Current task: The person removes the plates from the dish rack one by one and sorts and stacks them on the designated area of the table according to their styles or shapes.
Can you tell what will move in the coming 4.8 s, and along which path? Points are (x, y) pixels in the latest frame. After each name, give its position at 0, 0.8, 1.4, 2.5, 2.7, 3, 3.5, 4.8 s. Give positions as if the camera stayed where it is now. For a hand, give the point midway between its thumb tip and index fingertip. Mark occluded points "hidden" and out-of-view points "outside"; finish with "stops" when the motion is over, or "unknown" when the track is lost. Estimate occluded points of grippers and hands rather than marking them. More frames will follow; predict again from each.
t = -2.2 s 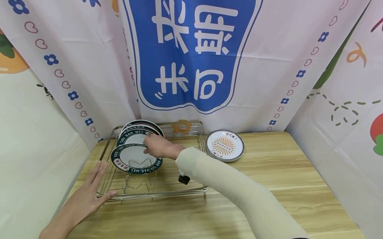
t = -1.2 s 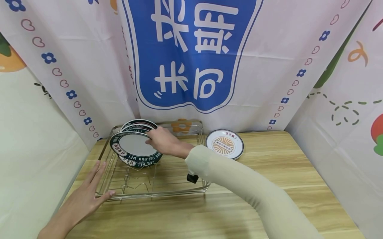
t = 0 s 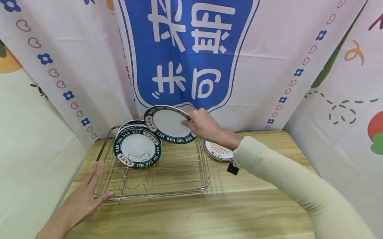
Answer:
green-rimmed plate with white lettering: (171, 124) (214, 107) (243, 110) (263, 142) (261, 144) (262, 146) stops
right hand: (180, 125) (222, 108) (257, 113) (274, 144) (273, 147) (273, 150) (275, 153) (273, 140)

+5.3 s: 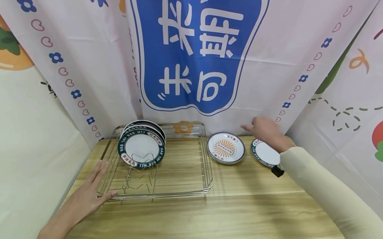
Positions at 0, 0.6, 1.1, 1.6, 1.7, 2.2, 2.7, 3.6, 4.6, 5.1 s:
green-rimmed plate with white lettering: (141, 149) (141, 149) (141, 149) (142, 148) (142, 149) (141, 150) (139, 152) (138, 135) (195, 110) (239, 113)
right hand: (242, 129) (192, 122) (165, 126) (147, 136) (146, 137) (144, 139) (143, 144) (148, 132) (204, 111) (247, 116)

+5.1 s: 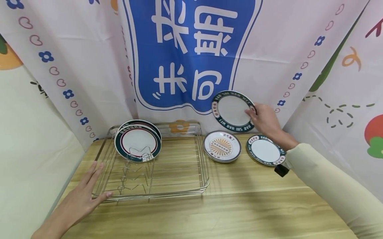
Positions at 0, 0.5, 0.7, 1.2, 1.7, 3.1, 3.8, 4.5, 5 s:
green-rimmed plate with white lettering: (235, 112) (265, 126) (274, 133) (277, 144) (274, 147) (266, 151) stops
right hand: (242, 115) (273, 128) (281, 135) (286, 146) (285, 152) (276, 159) (276, 149) (235, 127) (195, 127)

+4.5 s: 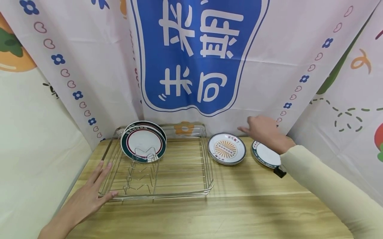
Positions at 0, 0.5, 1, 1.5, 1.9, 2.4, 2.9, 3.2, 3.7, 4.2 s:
green-rimmed plate with red ring: (143, 143) (143, 143) (143, 143) (143, 144) (142, 145) (142, 146) (145, 141) (146, 137) (161, 121) (187, 116)
right hand: (239, 129) (200, 129) (162, 130) (149, 137) (148, 139) (148, 140) (150, 135) (153, 132) (168, 117) (194, 112)

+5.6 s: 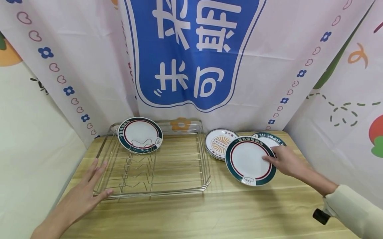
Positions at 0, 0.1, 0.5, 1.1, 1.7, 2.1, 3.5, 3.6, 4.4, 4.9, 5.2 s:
green-rimmed plate with red ring: (251, 161) (250, 166) (248, 180) (244, 185) (245, 187) stops
right hand: (259, 160) (258, 164) (256, 175) (253, 180) (255, 186) (256, 187) (218, 136) (210, 132) (158, 125) (146, 131) (146, 129)

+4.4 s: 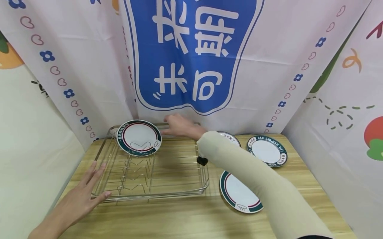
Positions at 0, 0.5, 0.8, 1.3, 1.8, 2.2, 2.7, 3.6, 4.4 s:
green-rimmed plate with red ring: (139, 138) (139, 138) (139, 138) (139, 139) (140, 138) (146, 133) (157, 120) (196, 119) (248, 145)
right hand: (158, 128) (145, 133) (145, 132) (146, 132) (148, 130) (154, 126) (165, 113) (208, 115) (260, 143)

